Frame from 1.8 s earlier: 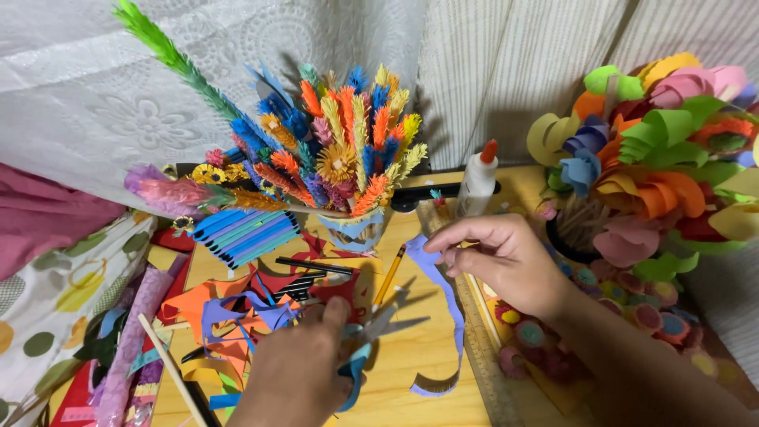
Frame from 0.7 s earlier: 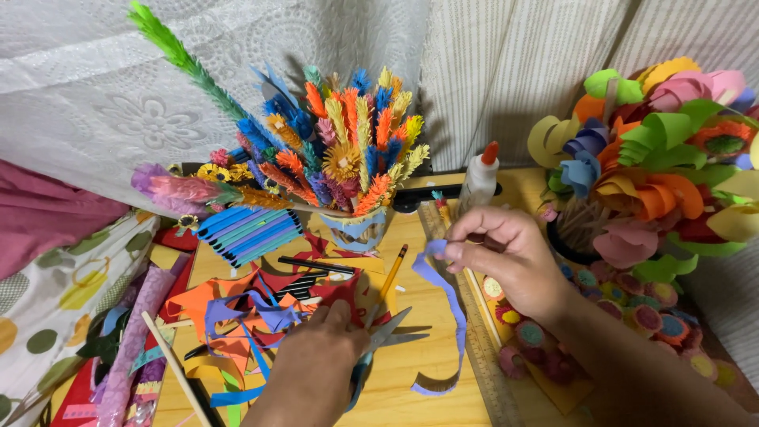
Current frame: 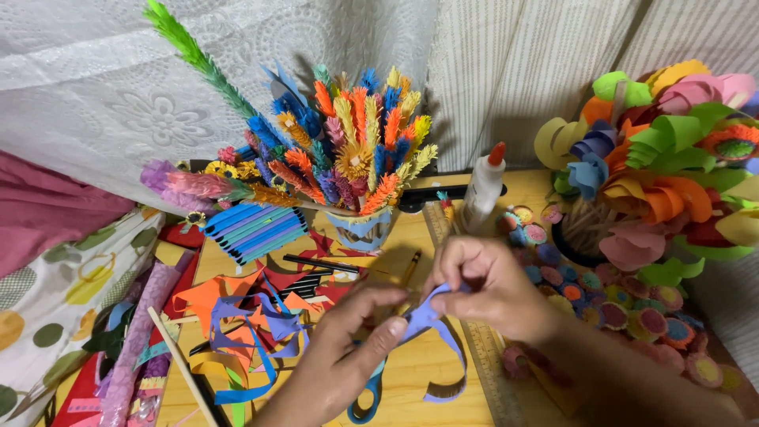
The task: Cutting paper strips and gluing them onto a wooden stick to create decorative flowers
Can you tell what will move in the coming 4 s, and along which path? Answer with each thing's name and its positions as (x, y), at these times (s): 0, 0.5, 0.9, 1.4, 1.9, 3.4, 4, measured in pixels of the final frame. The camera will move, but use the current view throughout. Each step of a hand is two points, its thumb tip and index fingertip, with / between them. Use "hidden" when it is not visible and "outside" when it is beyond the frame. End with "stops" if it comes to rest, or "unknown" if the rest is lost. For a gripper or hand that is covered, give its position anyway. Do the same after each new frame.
purple fringed paper strip: (427, 314) (413, 319) (408, 323) (402, 313) (400, 314) (402, 332) (402, 315)
left hand: (402, 323)/(410, 307) (401, 326)/(400, 343) (396, 327)/(393, 338) (376, 323)/(377, 331) (376, 325)/(373, 332) (393, 334)/(388, 342) (364, 320)/(362, 331)
right hand: (430, 301)/(455, 290) (418, 314)/(432, 286) (416, 322)/(407, 289) (430, 296)/(427, 269) (436, 285)/(415, 262) (409, 327)/(416, 332) (443, 296)/(452, 307)

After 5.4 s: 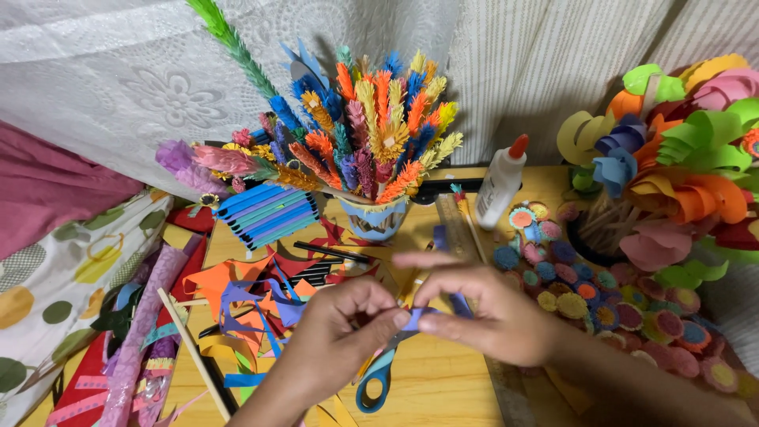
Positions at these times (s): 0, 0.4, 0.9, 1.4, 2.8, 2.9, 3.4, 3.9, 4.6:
purple fringed paper strip: (415, 318) (415, 315) (414, 300) (415, 283) (487, 299) (478, 346) (460, 368) (458, 371) (454, 381)
long wooden stick: (193, 353) (193, 353) (193, 353) (193, 353) (482, 353) (498, 344) (523, 325) (517, 322) (504, 329)
white glue bottle with orange cap: (500, 185) (500, 185) (500, 185) (500, 185) (500, 185) (500, 185) (500, 185) (490, 175) (474, 199)
left hand: (405, 315)/(393, 324) (403, 310)/(391, 323) (370, 285)/(373, 303) (159, 288)/(137, 297) (471, 285)/(458, 298) (489, 280)/(478, 291) (482, 223)/(514, 194) (473, 208)/(496, 198) (461, 209)/(488, 205)
right hand: (423, 320)/(419, 317) (422, 313)/(422, 319) (427, 304)/(423, 308) (427, 291)/(420, 300) (470, 286)/(460, 289) (482, 295)/(469, 289) (509, 284)/(506, 285) (500, 291)/(499, 288) (488, 303)/(487, 301)

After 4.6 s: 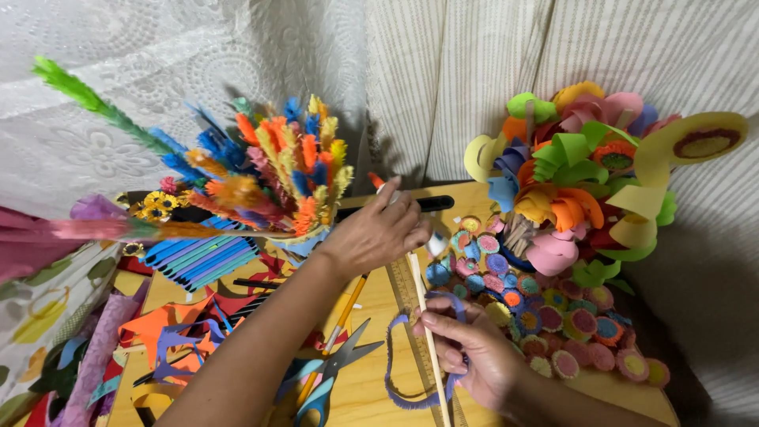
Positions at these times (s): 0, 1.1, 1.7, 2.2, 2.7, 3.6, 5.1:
long wooden stick: (431, 342) (436, 339) (449, 329) stops
white glue bottle with orange cap: (409, 218) (412, 162) (420, 166) (414, 161) (416, 161) stops
left hand: (399, 229)/(421, 223) (430, 188)/(420, 148) (443, 200)/(433, 148) (441, 189)/(428, 145) (441, 189)/(424, 140) (446, 197)/(429, 135) (442, 195)/(425, 134)
right hand: (426, 317)/(427, 315) (428, 318)/(433, 310) (444, 310)/(439, 291) (447, 306)/(440, 282) stops

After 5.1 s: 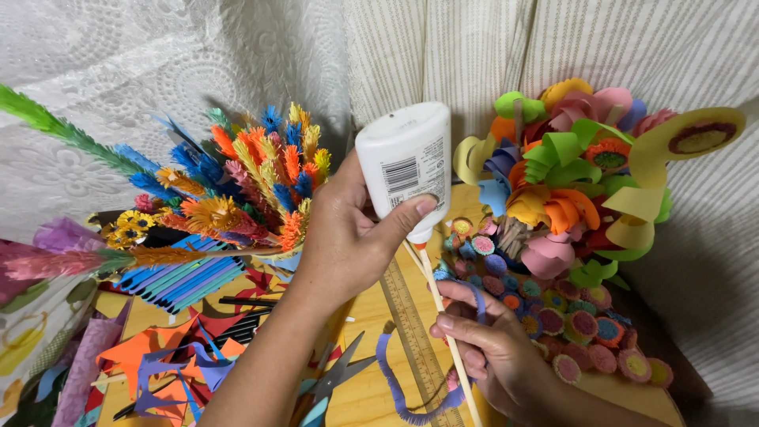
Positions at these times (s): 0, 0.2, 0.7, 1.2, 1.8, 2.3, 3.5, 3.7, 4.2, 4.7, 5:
purple fringed paper strip: (402, 409) (402, 409) (399, 414) (392, 410) (395, 420) (396, 425) (353, 382) (353, 382) (402, 383) (362, 326) (341, 322)
long wooden stick: (452, 342) (452, 341) (444, 348) (429, 357) (430, 360) (444, 369) (450, 344) (450, 350) (434, 367) (430, 375) (419, 374)
white glue bottle with orange cap: (406, 170) (401, 165) (430, 173) (403, 182) (432, 194) (432, 212) stops
left hand: (432, 202)/(409, 137) (429, 198)/(404, 136) (434, 207)/(423, 154) (402, 220)/(418, 215) (429, 214)/(462, 196) (420, 278)/(422, 268) (316, 345)/(306, 350) (398, 378)/(390, 353) (406, 382)/(387, 372) (353, 347)/(354, 353) (331, 342)/(328, 338)
right hand: (444, 320)/(435, 289) (443, 318)/(436, 288) (435, 330)/(430, 301) (423, 343)/(417, 315) (422, 343)/(416, 313) (431, 329)/(427, 299) (435, 293)/(428, 264) (435, 303)/(427, 270) (420, 342)/(411, 297) (416, 354)/(403, 300) (397, 344)/(379, 309)

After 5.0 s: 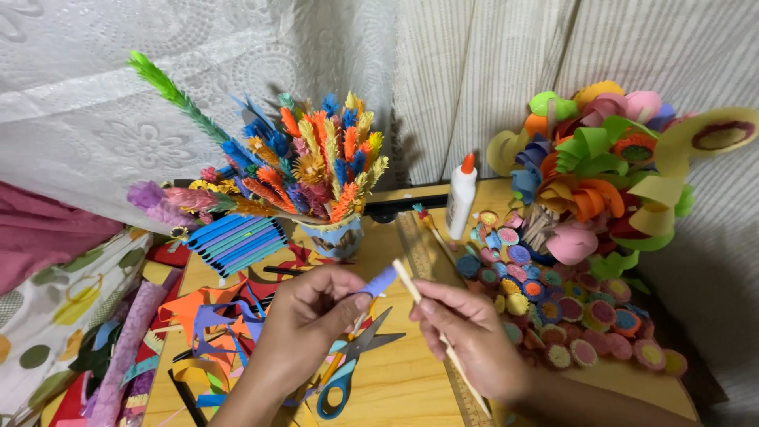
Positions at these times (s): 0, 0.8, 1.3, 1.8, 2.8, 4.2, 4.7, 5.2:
purple fringed paper strip: (377, 285) (348, 276) (371, 239) (372, 239) (371, 241) (369, 246) stops
long wooden stick: (442, 338) (412, 334) (432, 322) stops
left hand: (368, 300)/(366, 297) (346, 289)/(340, 286) (381, 244)/(379, 240) (373, 244)/(369, 246) (376, 244)/(368, 251) (378, 246)/(371, 253) (384, 251)/(376, 256) (385, 251)/(379, 257)
right hand: (424, 310)/(408, 280) (392, 302)/(386, 249) (409, 286)/(406, 249) (410, 283)/(411, 238) (406, 287)/(407, 237) (408, 289)/(401, 249) stops

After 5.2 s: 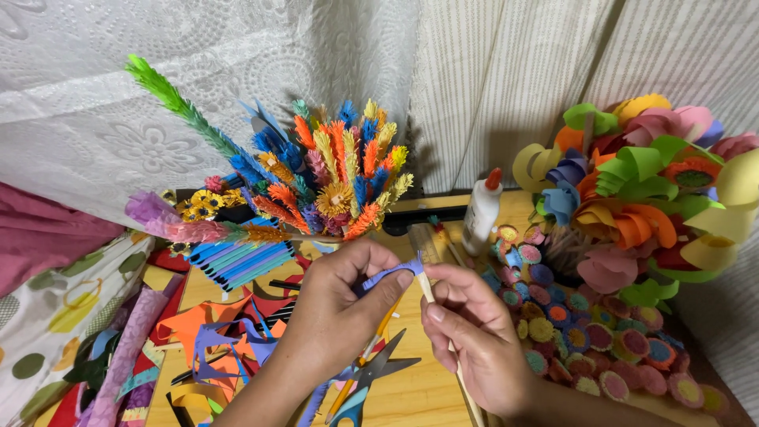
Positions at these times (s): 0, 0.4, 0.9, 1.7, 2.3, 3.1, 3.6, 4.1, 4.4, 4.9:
right hand: (434, 311)/(424, 270) (435, 311)/(426, 271) (433, 312)/(424, 275) (434, 309)/(425, 273) (434, 308)/(422, 274) (430, 307)/(432, 262) (425, 314)/(436, 257) (427, 316)/(435, 263) stops

